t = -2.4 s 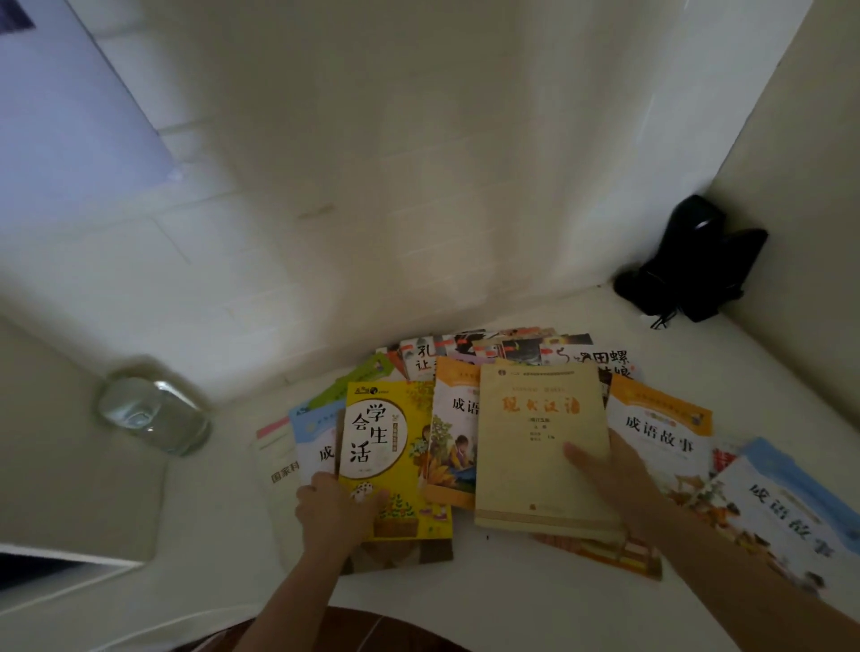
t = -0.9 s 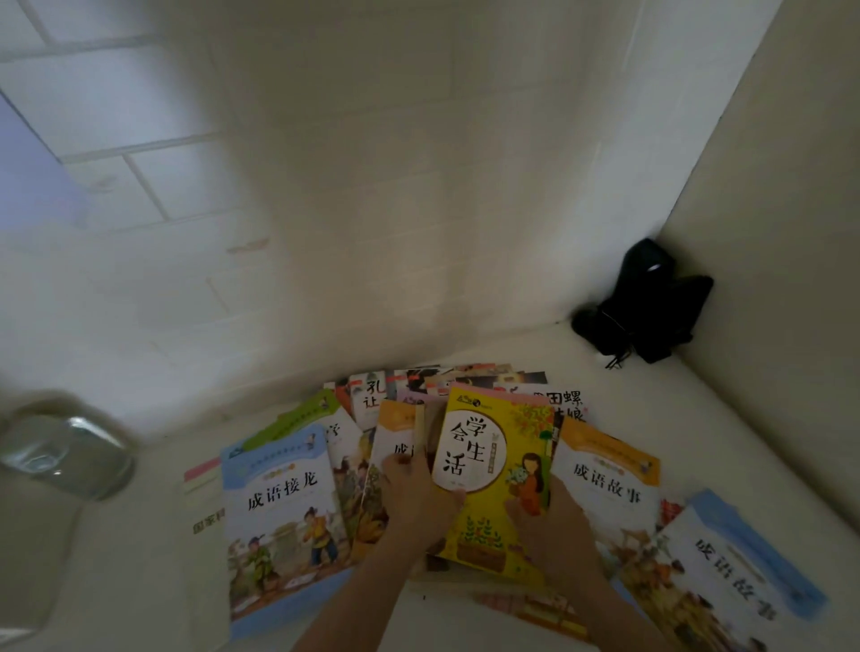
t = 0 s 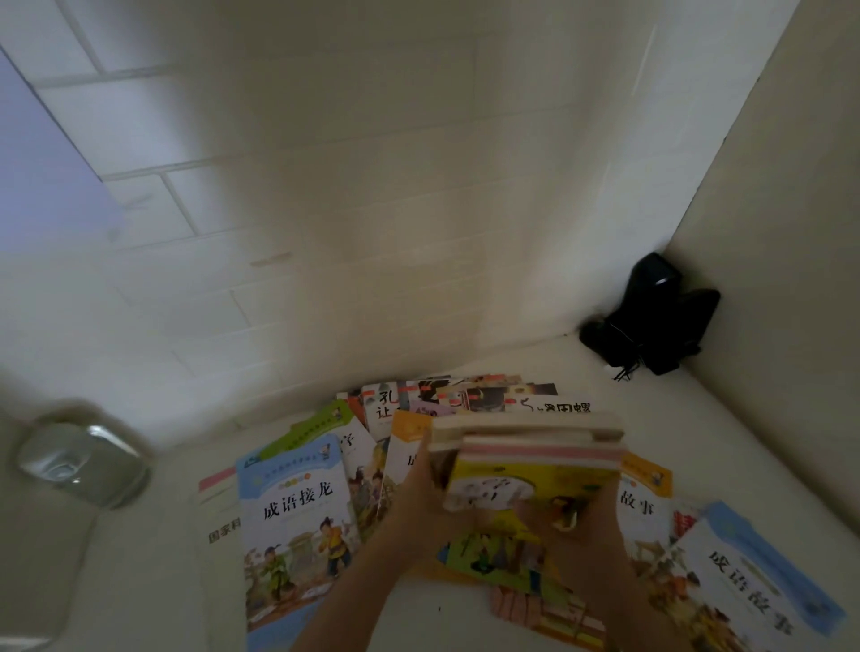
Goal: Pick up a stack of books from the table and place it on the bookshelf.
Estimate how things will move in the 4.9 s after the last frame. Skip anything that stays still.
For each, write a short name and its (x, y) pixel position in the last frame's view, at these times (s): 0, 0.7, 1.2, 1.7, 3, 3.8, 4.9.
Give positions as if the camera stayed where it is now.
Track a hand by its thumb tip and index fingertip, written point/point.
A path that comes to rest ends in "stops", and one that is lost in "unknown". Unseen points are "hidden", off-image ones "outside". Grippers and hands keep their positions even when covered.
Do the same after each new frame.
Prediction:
stack of books with yellow cover: (524, 477) (522, 486) (322, 446) hidden hidden hidden hidden
left hand: (494, 511)/(466, 446) (469, 513)/(457, 453) (274, 518)/(248, 463) unknown
right hand: (522, 508)/(564, 441) (523, 514)/(558, 461) (368, 483)/(384, 426) unknown

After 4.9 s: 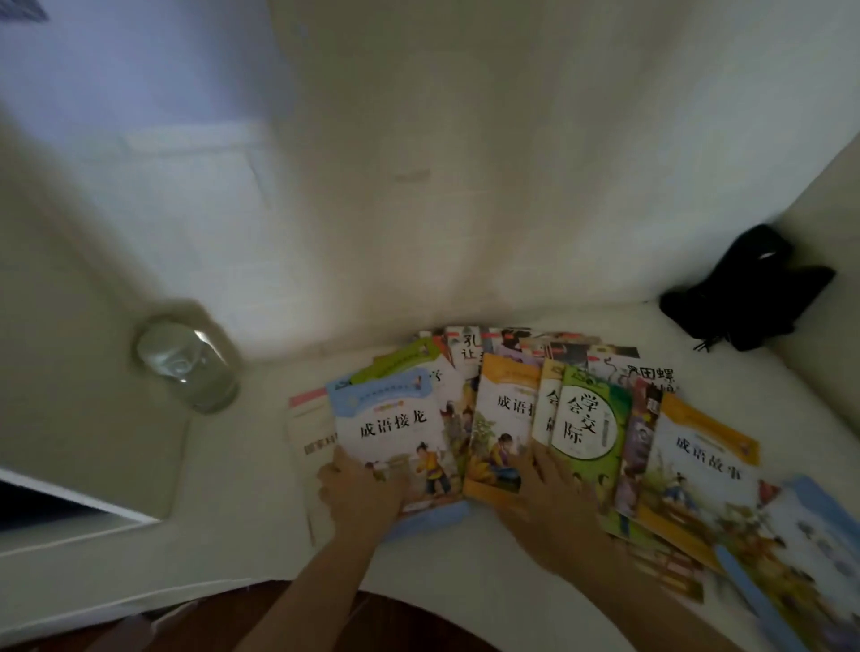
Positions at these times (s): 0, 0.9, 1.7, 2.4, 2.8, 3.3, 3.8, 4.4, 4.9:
stack of green and blue children's books: (396, 444) (373, 442) (625, 420) (586, 453) (580, 452) (580, 452) (580, 452) (583, 455) (589, 457)
left hand: (408, 460)/(332, 451) (321, 458)/(326, 414) (606, 438)/(580, 404) (575, 449)/(527, 410) (736, 502)/(721, 464) (714, 488)/(693, 462) (702, 502)/(655, 437) (556, 447)/(528, 409) (593, 441)/(570, 435)
right hand: (488, 491)/(500, 467) (463, 394)/(438, 422) (631, 442)/(639, 412) (614, 455)/(629, 446) (837, 560)/outside (773, 510)/(816, 504) (741, 482)/(753, 489) (616, 451)/(649, 435) (600, 441)/(609, 438)

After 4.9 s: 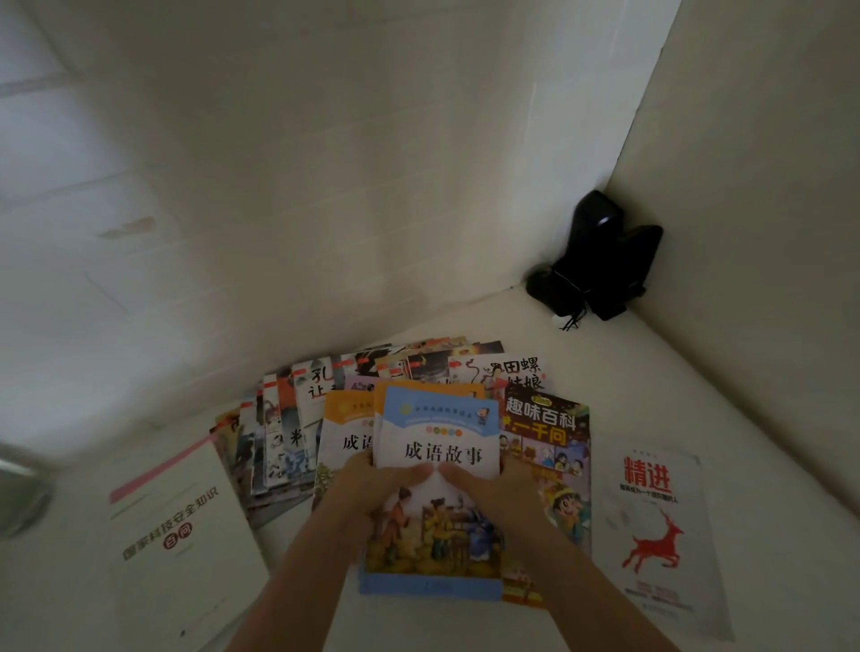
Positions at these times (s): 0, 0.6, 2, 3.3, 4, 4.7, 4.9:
stack of green and blue children's books: (433, 487) (375, 491) (463, 492) (541, 450) (502, 434) hidden hidden
left hand: (432, 469)/(415, 465) (366, 474)/(360, 468) (412, 483)/(389, 470) (524, 508)/(491, 439) (461, 473)/(439, 409) unknown
right hand: (444, 465)/(461, 455) (468, 442)/(455, 456) (568, 445)/(559, 432) (539, 488)/(565, 438) (534, 452)/(564, 382) unknown

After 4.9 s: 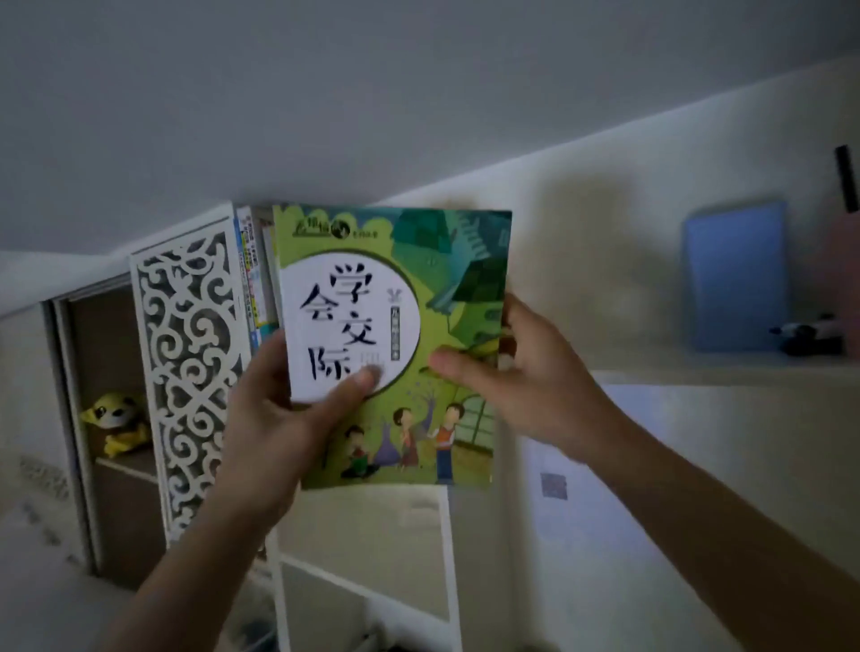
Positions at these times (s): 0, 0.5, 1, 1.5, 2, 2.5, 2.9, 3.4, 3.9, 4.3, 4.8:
stack of green and blue children's books: (394, 345) (509, 276) (499, 286) (481, 287) (477, 285) hidden hidden hidden hidden hidden hidden
left hand: (386, 385)/(345, 331) (517, 279)/(459, 269) (496, 322)/(457, 275) (493, 341)/(469, 306) (481, 347)/(479, 332) outside outside outside outside outside outside
right hand: (430, 362)/(446, 302) (533, 268)/(527, 251) (518, 281)/(509, 262) (484, 323)/(480, 287) (490, 310)/(491, 289) outside outside outside outside outside outside

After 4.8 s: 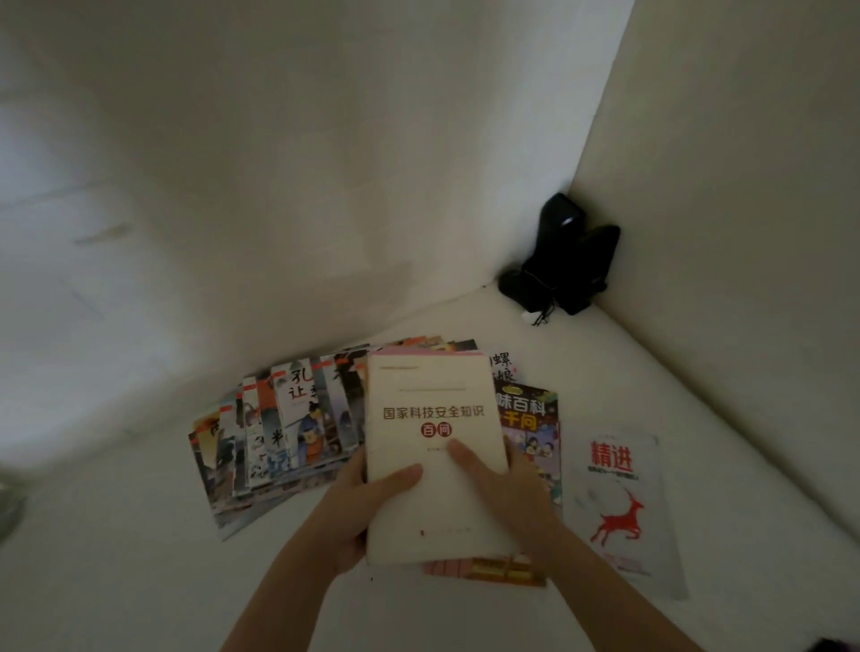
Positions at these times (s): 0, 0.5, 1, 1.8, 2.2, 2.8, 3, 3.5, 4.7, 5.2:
stack of books with white cover: (437, 454) (515, 467) (491, 496) (490, 461) (495, 485) (479, 481) (479, 482) (480, 484) (493, 452) (482, 479)
left hand: (427, 478)/(413, 440) (511, 478)/(473, 446) (479, 494)/(424, 453) (459, 515)/(445, 443) (469, 545)/(450, 478) (484, 500)/(451, 468) (481, 503)/(458, 478) (481, 505)/(456, 483) (464, 518)/(440, 443) (471, 544)/(429, 470)
right hand: (452, 444)/(468, 440) (533, 459)/(544, 462) (509, 492)/(535, 478) (493, 502)/(537, 446) (500, 514)/(526, 464) (497, 493)/(512, 465) (561, 480)/(570, 470) (593, 525)/(661, 522) (506, 510)/(526, 455) (490, 522)/(510, 474)

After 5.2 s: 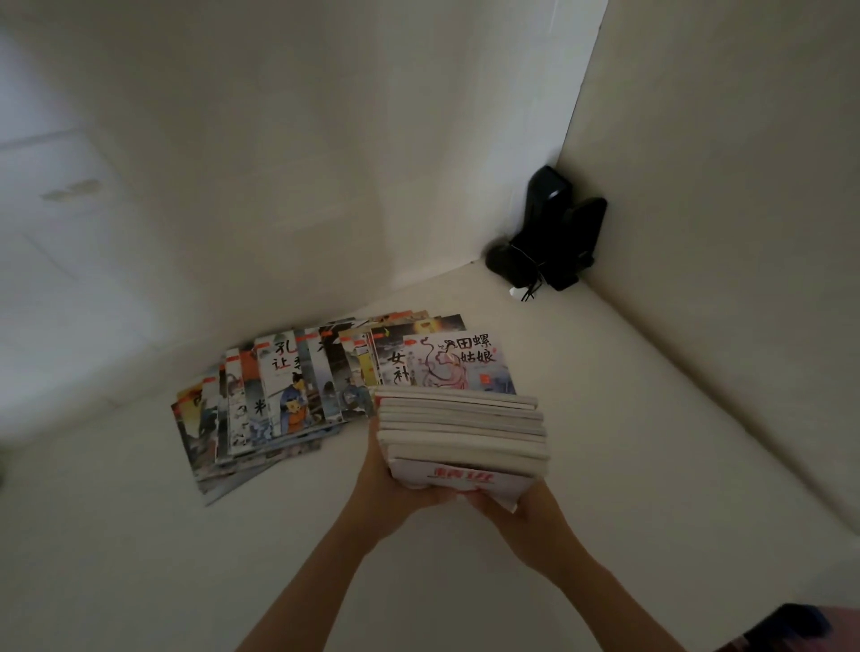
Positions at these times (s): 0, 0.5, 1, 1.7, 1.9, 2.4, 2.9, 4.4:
stack of books with white cover: (461, 446) (465, 448) (473, 445) (275, 395) outside hidden hidden hidden
left hand: (448, 507)/(410, 439) (435, 499)/(425, 445) (438, 504)/(426, 440) (205, 430)/(179, 372) unknown
right hand: (467, 484)/(489, 441) (472, 479)/(490, 438) (476, 480)/(492, 440) (320, 425)/(333, 381) outside unknown

